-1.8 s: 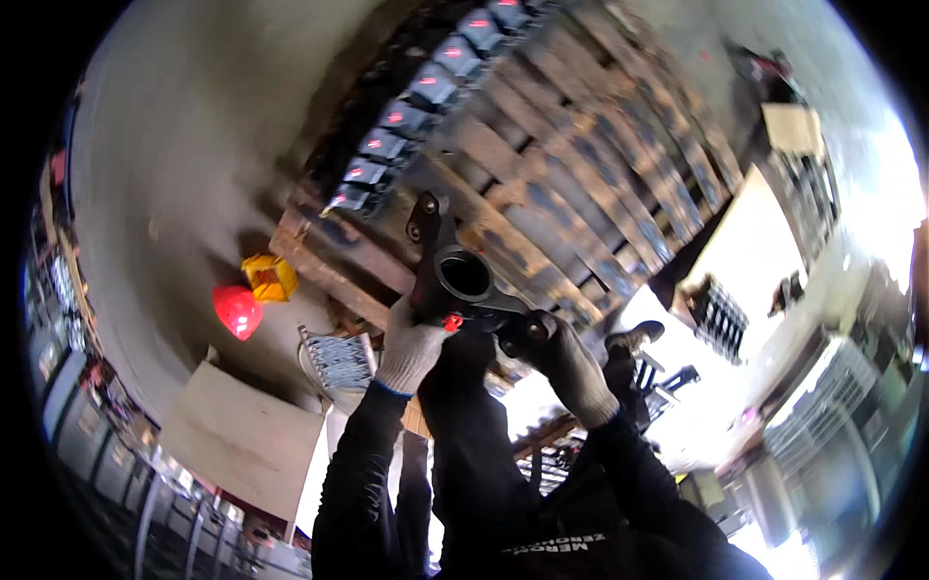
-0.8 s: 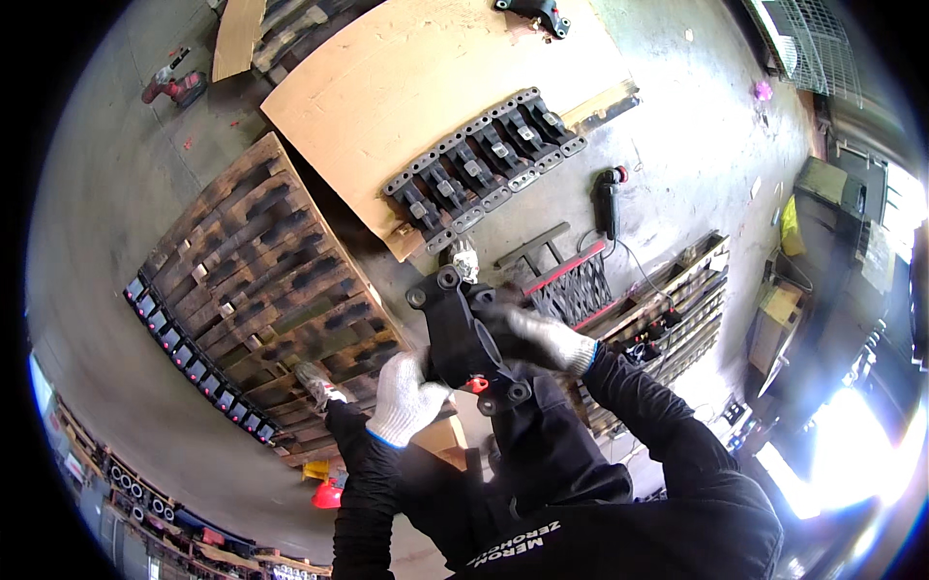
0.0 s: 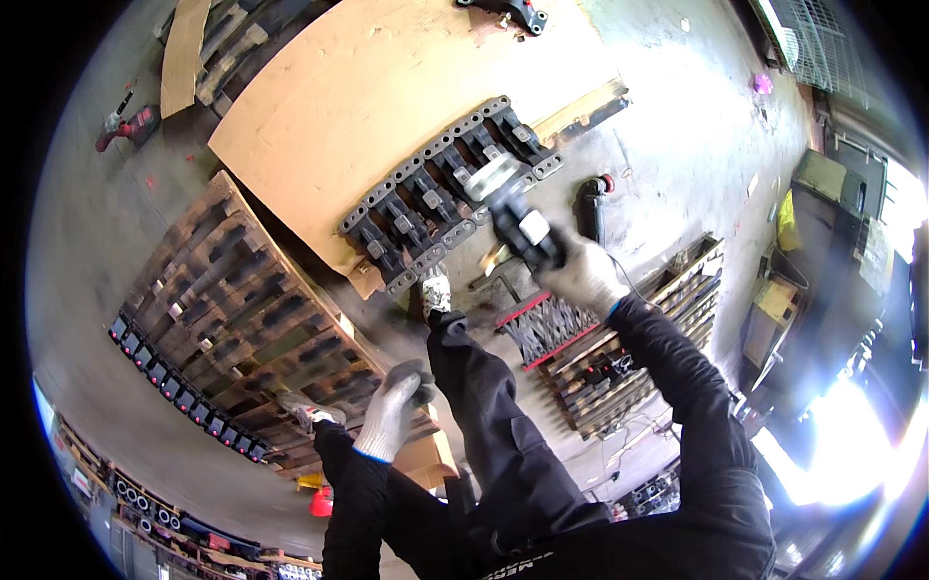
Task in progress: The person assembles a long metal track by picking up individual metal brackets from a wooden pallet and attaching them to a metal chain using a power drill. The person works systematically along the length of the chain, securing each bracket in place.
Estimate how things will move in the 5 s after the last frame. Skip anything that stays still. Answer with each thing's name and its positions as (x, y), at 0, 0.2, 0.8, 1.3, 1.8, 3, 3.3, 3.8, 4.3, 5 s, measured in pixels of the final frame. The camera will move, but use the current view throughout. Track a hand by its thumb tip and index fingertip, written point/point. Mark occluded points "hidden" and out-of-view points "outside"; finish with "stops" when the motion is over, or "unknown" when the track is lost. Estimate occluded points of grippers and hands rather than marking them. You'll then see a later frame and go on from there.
black metal bracket with red cap: (521, 226) (576, 135) (551, 113) (549, 121) stops
black metal bracket with red cap: (257, 452) (257, 452) (257, 452) (257, 452) (257, 452) (257, 452) (257, 452) (271, 446) (294, 463) (279, 462)
left hand: (410, 379)/(418, 365) (396, 394)/(398, 383) (385, 405)/(385, 395) (390, 397)/(390, 390) (399, 394)/(399, 389) (270, 463)/(272, 458) (279, 459)/(283, 464) (287, 445)/(286, 445) (305, 463)/(313, 464) (334, 464)/(336, 461)
right hand: (539, 270)/(547, 228) (579, 177)/(594, 157) (558, 142)/(567, 127) (559, 143)/(563, 129) (573, 154)/(569, 155) (356, 348)/(358, 318) (313, 396)/(314, 370) (304, 408)/(309, 386) (301, 412)/(308, 391) (355, 430)/(290, 375)

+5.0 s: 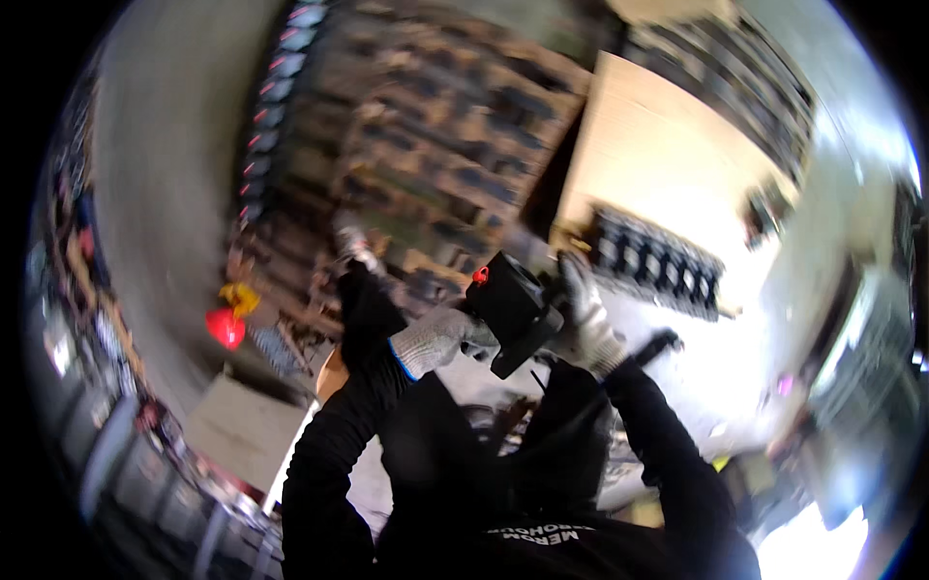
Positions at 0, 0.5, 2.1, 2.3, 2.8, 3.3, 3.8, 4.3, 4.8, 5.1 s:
black metal bracket with red cap: (511, 306) (684, 340) (721, 297) stops
black metal bracket with red cap: (251, 212) (251, 212) (251, 212) (251, 212) (251, 212) (251, 212) (251, 212) (251, 212) (266, 212) (261, 255)
left hand: (484, 346)/(485, 345) (602, 334)/(596, 333) (531, 315)/(531, 310) (537, 319)/(536, 316) (528, 318)/(529, 314) (525, 338)/(524, 332) (389, 267)/(389, 258) (264, 232)/(248, 233) (264, 223)/(261, 217) (261, 268)/(263, 272)
right hand: (532, 339)/(562, 258) (653, 370)/(666, 348) (704, 313)/(710, 309) (717, 319)/(710, 319) (697, 318)/(692, 318) (672, 311)/(675, 315) (549, 290)/(550, 277) (443, 278)/(449, 269) (431, 276)/(439, 272) (453, 286)/(459, 279)

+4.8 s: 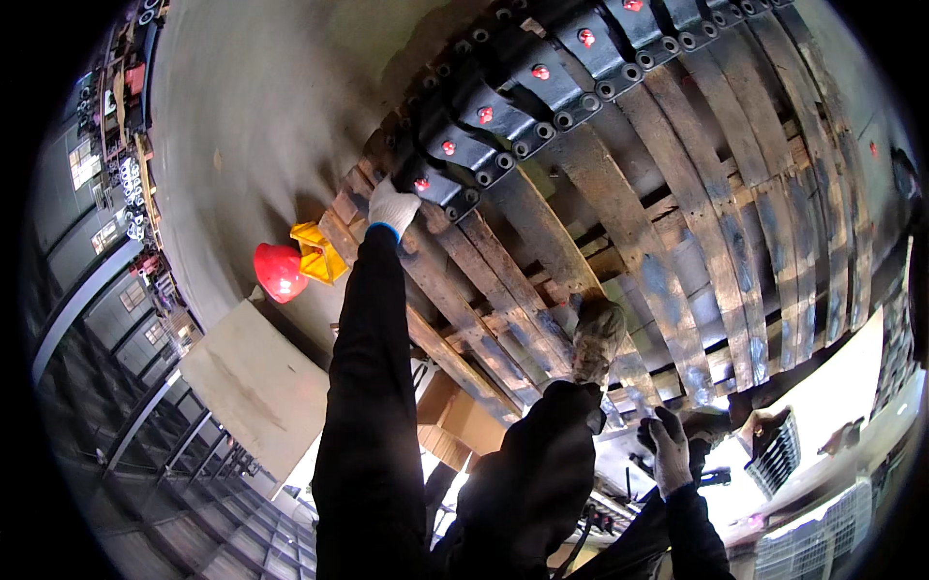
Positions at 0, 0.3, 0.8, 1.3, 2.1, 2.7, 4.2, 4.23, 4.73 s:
black metal bracket with red cap: (430, 180) (397, 247) (688, 519) (754, 545) (787, 482) stops
left hand: (415, 192)/(409, 176) (383, 258)/(382, 259) (622, 513)/(619, 506) (727, 539)/(720, 539) (697, 501)/(699, 493) (706, 497)/(706, 488) (719, 505)/(720, 497) (718, 504)/(720, 496) (655, 426)/(646, 407)
right hand: (655, 424)/(655, 412) (673, 450)/(674, 436) (657, 519)/(724, 480) (724, 548)/(746, 526) (771, 481)/(771, 482) (769, 482)/(765, 476) (733, 478)/(738, 464) (728, 479)/(735, 463) (720, 469)/(725, 451)

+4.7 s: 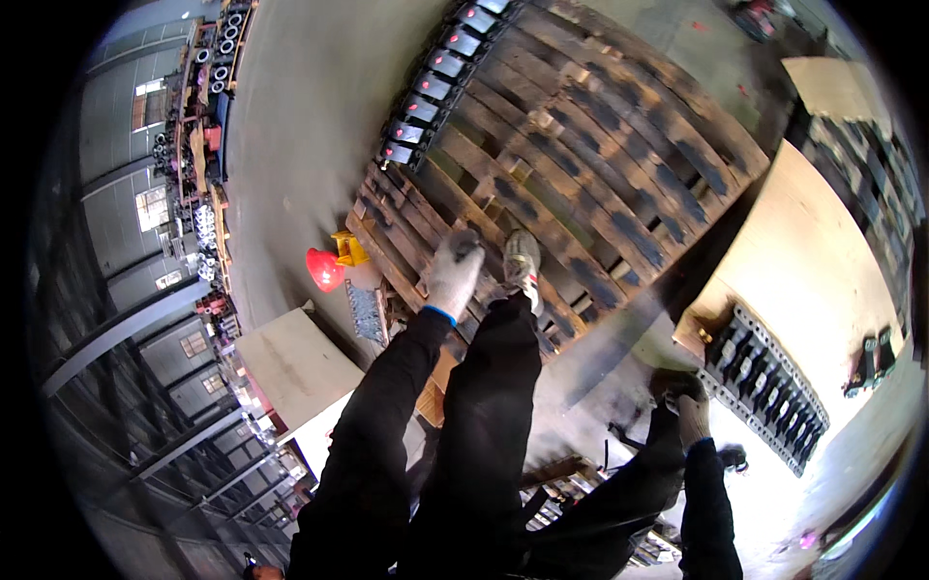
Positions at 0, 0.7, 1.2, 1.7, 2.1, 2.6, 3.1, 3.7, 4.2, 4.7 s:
black metal bracket with red cap: (398, 152) (401, 163) (399, 208) (489, 315) (693, 511) (753, 521) (796, 513) (821, 458) (818, 448) (815, 447)
left hand: (476, 253)/(468, 241) (392, 179)/(383, 169) (398, 223)/(395, 225) (466, 343)/(473, 334) (658, 483)/(637, 507) (734, 504)/(719, 512) (695, 457)/(701, 450) (718, 504)/(720, 497) (730, 492)/(730, 486) (739, 492)/(738, 486)
right hand: (678, 398)/(677, 374) (584, 336)/(591, 326) (618, 366)/(623, 356) (584, 410)/(627, 359) (648, 524)/(709, 456) (705, 539)/(732, 510) (771, 520)/(764, 523) (804, 465)/(804, 468) (802, 456)/(804, 452) (797, 451)/(801, 449)

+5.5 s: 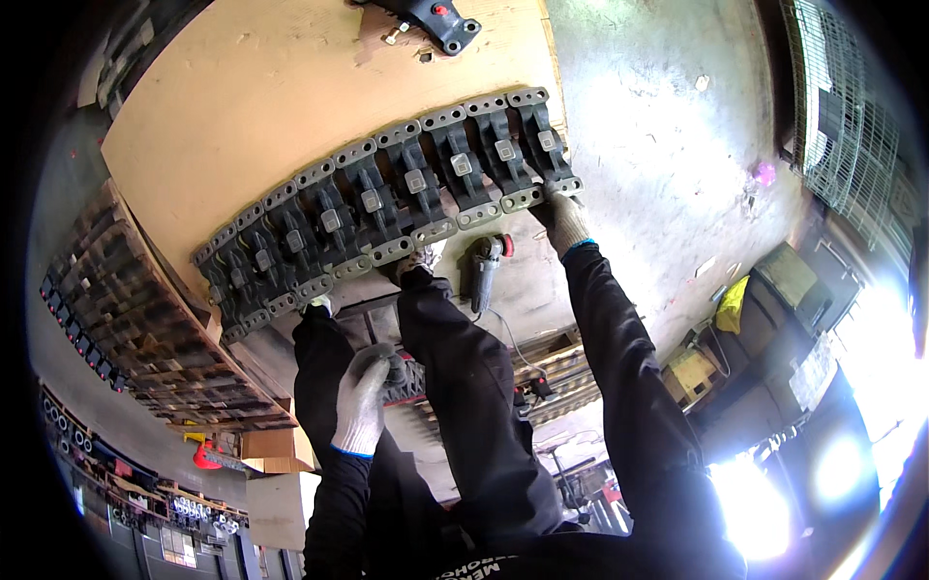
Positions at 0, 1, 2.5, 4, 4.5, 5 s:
corded angle grinder with red wire brush: (485, 268) (485, 268) (485, 268) (621, 404) (225, 355) (250, 369)
left hand: (381, 364)/(385, 348) (331, 333)/(336, 321) (321, 409)/(318, 403) (269, 378)/(251, 360) (333, 300)/(302, 245) (313, 271)/(310, 198)
right hand: (549, 182)/(545, 180) (420, 283)/(429, 265) (601, 315)/(614, 304) (594, 332)/(637, 311) (275, 366)/(258, 327) (327, 396)/(347, 348)

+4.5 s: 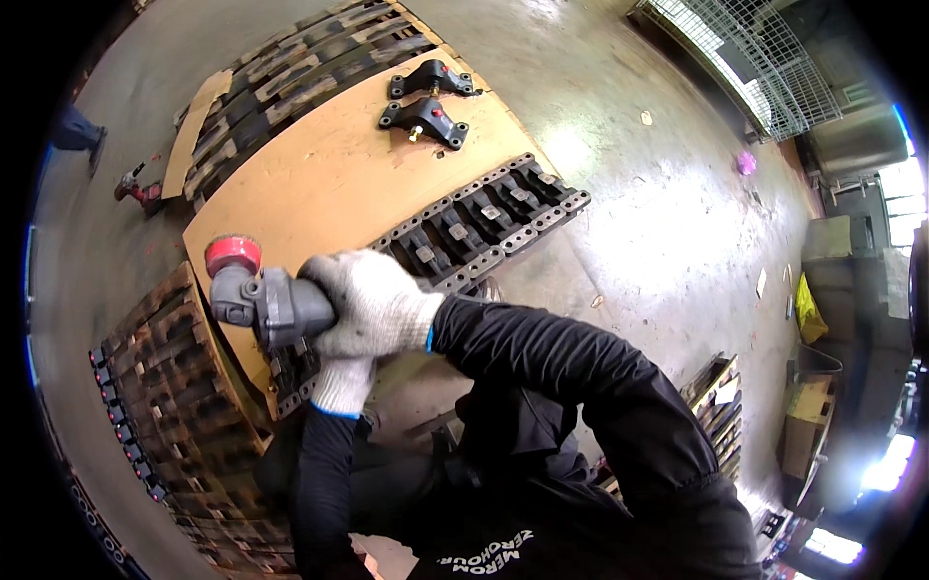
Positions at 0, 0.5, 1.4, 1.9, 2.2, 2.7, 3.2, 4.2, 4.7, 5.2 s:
corded angle grinder with red wire brush: (276, 302) (279, 210) (322, 188) (445, 197) (477, 211) (378, 219) (293, 216) (326, 284) (294, 298) (304, 297)
left hand: (398, 323)/(367, 280) (378, 244)/(375, 210) (375, 228)/(393, 139) (485, 217)/(511, 185) (504, 251)/(517, 188) (392, 255)/(430, 208) (373, 248)/(340, 218) (369, 294)/(358, 284) (354, 309)/(338, 300) (363, 303)/(337, 295)
right hand: (327, 339)/(319, 284) (380, 242)/(406, 177) (725, 418)/(714, 430) (723, 443)/(723, 442) (785, 471)/(788, 474) (774, 410)/(777, 411) (638, 373)/(639, 367) (294, 315)/(315, 228) (272, 323)/(276, 249) (276, 321)/(285, 261)

